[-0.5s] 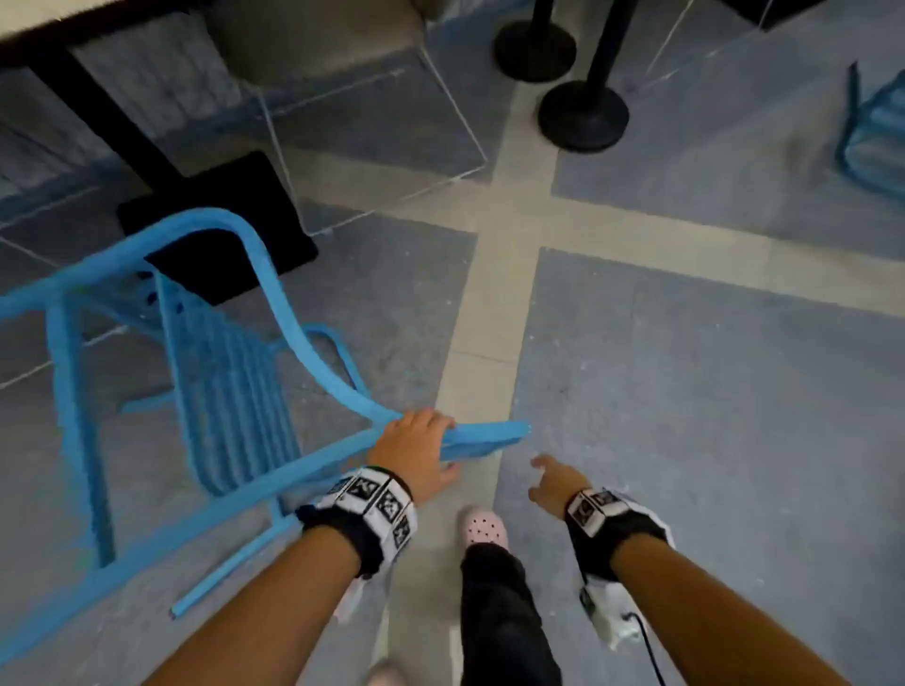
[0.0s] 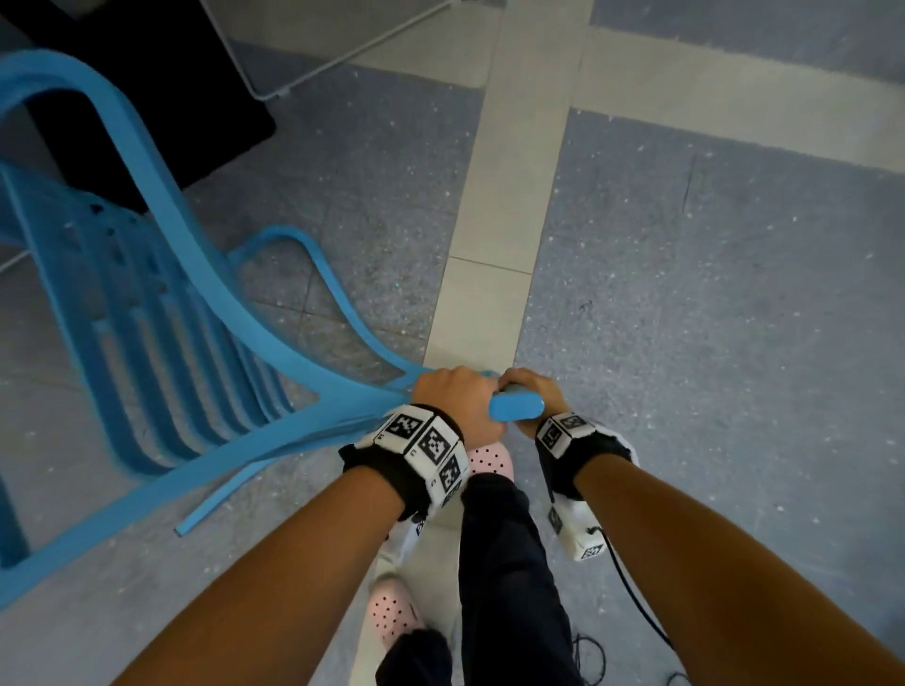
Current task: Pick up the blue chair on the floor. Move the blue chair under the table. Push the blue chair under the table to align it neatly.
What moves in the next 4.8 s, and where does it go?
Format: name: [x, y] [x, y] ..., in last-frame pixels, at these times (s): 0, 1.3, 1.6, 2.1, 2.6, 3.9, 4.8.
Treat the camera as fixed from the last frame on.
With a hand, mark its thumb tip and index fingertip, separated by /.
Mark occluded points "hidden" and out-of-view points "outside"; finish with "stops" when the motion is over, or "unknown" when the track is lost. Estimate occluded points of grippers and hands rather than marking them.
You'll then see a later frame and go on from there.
blue slatted armchair: [177, 354] hidden hidden hidden outside outside outside
right hand: [506, 405]/[500, 395] outside outside outside outside outside outside

